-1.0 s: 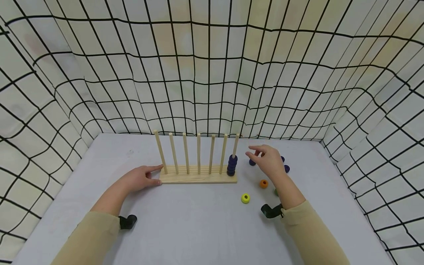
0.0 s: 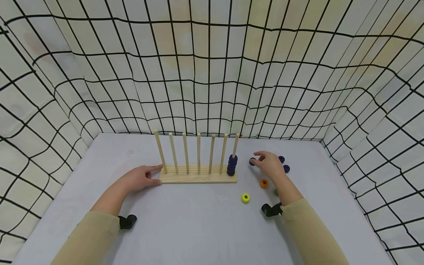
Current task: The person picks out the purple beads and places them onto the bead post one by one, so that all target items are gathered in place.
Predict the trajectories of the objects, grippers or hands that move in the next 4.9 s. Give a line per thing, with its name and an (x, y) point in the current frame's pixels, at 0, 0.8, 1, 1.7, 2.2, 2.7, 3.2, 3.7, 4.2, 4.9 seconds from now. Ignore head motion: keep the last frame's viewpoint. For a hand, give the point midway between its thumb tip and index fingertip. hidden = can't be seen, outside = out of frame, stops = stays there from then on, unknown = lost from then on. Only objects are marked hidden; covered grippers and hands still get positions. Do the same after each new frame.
purple bead: (252, 161) (252, 161) (253, 161) (254, 159) (253, 157) (252, 154) (251, 150) (249, 145) (248, 141) (246, 135)
right hand: (244, 157) (245, 161) (245, 161) (246, 159) (246, 157) (244, 155) (243, 150) (241, 145) (240, 141) (238, 136)

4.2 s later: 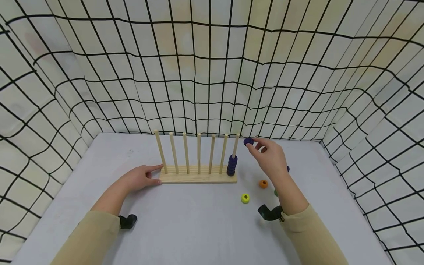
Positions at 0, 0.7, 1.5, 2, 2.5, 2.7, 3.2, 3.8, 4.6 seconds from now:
purple bead: (248, 141) (245, 135) (242, 134) (239, 134) (238, 135) (237, 136) (237, 137) (233, 154) (233, 154)
right hand: (240, 142) (238, 136) (235, 134) (232, 134) (229, 135) (229, 135) (231, 137) (233, 138) (240, 141)

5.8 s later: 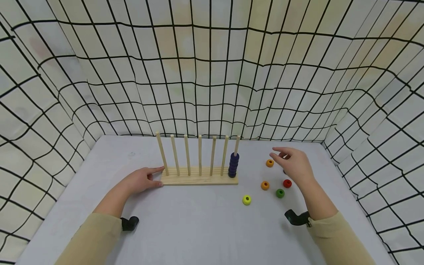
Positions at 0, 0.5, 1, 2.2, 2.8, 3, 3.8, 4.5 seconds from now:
purple bead: (285, 172) (285, 172) (285, 172) (287, 170) (287, 169) (287, 168) (281, 162) (274, 158)
right hand: (263, 152) (273, 159) (277, 164) (280, 173) (279, 172) (280, 171) (274, 164) (266, 160)

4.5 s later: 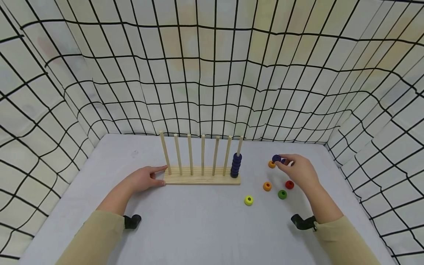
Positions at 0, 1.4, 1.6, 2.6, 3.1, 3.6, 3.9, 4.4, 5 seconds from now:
purple bead: (277, 159) (257, 147) (256, 145) (248, 135) (245, 135) (243, 135) stops
right hand: (269, 160) (249, 147) (248, 145) (240, 136) (237, 136) (235, 136) stops

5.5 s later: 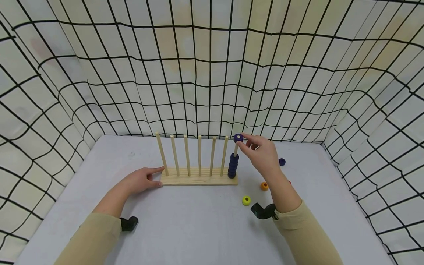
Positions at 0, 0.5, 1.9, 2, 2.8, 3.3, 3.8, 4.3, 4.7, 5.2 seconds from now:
purple bead: (239, 138) (235, 152) stops
right hand: (231, 139) (231, 139) (244, 142) (246, 143) (261, 148) (269, 154) (274, 158) (275, 161) stops

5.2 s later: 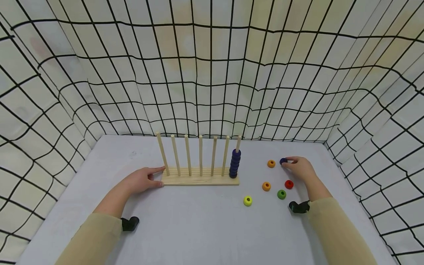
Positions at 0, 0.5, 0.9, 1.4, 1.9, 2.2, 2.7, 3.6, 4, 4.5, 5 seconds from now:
purple bead: (284, 161) (283, 161) (283, 160) (284, 159) (282, 156) (280, 155) (276, 152) (264, 145) (259, 142) (252, 137) (247, 135)
right hand: (276, 162) (276, 162) (275, 161) (276, 160) (274, 157) (272, 155) (268, 152) (256, 146) (251, 141) (243, 137) (238, 135)

